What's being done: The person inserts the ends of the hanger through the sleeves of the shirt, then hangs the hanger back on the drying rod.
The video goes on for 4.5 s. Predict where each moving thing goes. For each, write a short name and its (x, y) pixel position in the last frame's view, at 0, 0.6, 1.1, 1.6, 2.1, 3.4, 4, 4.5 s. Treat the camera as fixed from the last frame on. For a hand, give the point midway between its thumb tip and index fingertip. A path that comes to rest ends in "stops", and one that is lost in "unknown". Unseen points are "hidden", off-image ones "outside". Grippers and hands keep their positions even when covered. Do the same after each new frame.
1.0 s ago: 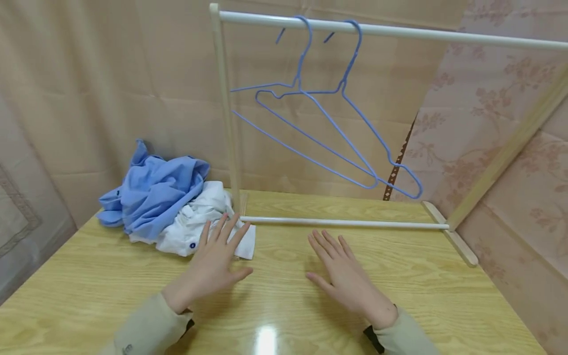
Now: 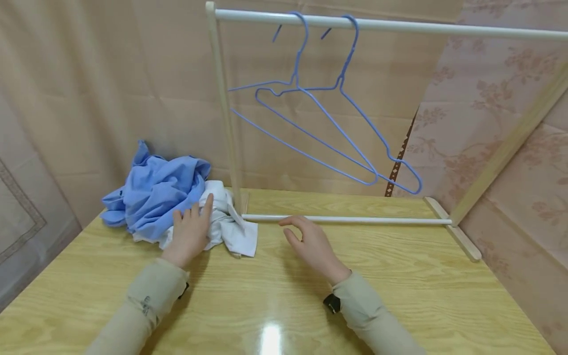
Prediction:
white shirt with blue buttons: (218, 217) (214, 217) (218, 212) (220, 208) (225, 210) (250, 208) (248, 200) (261, 194)
left hand: (211, 216) (202, 208) (202, 199) (208, 195) (218, 199) (243, 211) (243, 210) (245, 216)
right hand: (283, 227) (264, 221) (256, 223) (256, 223) (255, 221) (278, 209) (281, 210) (297, 202)

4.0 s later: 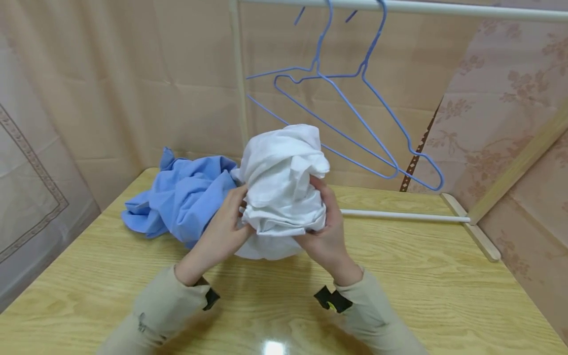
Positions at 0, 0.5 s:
white shirt with blue buttons: (280, 190) (294, 184)
right hand: (298, 201) (316, 194)

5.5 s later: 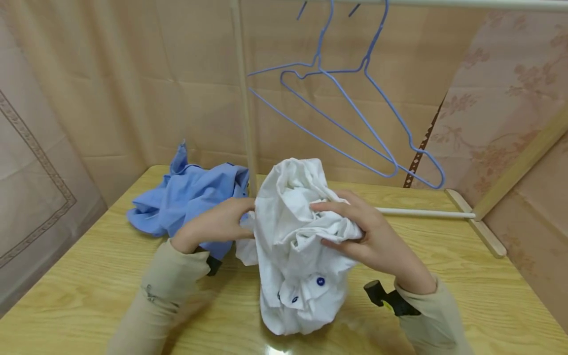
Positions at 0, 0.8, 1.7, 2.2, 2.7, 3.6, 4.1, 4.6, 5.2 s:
white shirt with blue buttons: (298, 247) (290, 264) (290, 268) (289, 263) (286, 266) (285, 256) (277, 249) (274, 251) (278, 256)
left hand: (269, 221) (280, 200) (279, 209) (270, 198) (272, 193) (260, 184) (246, 177) (245, 176) (255, 185)
right hand: (319, 225) (303, 226) (316, 224) (335, 212) (315, 225) (326, 230) (358, 213) (357, 214) (318, 219)

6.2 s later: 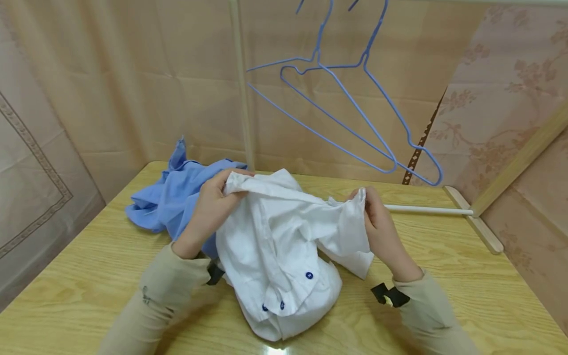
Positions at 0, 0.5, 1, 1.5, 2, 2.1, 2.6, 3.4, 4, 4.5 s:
white shirt with blue buttons: (284, 250) (285, 253) (285, 258) (287, 255) (288, 249) (290, 247) (295, 248) (299, 236) (288, 234) (273, 230)
left hand: (253, 182) (258, 187) (259, 197) (259, 200) (257, 193) (255, 190) (255, 197) (275, 224) (257, 205) (247, 193)
right hand: (353, 202) (347, 222) (329, 235) (283, 326) (291, 302) (295, 292) (315, 238) (330, 207) (333, 206) (298, 235)

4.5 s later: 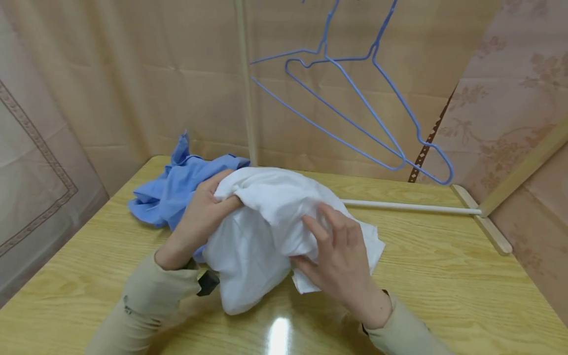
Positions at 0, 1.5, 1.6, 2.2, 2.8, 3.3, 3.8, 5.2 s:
white shirt with blue buttons: (277, 229) (284, 252) (285, 252) (286, 253) (277, 249) (277, 243) (285, 236) (336, 249)
left hand: (250, 190) (270, 216) (275, 226) (280, 233) (257, 199) (253, 194) (258, 198) (295, 251)
right hand: (303, 235) (338, 214) (339, 215) (335, 210) (296, 249) (304, 243) (321, 221) (416, 195)

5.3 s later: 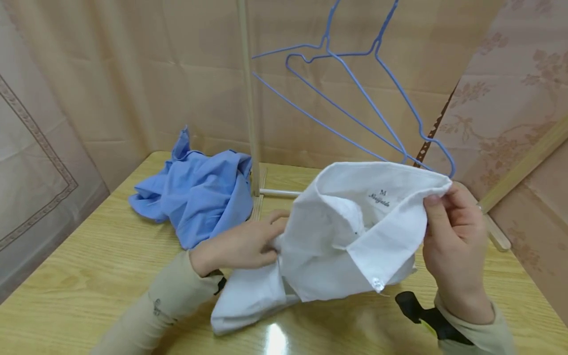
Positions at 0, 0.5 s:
white shirt with blue buttons: (339, 242) (328, 234)
left hand: (291, 238) (239, 194)
right hand: (426, 190) (451, 185)

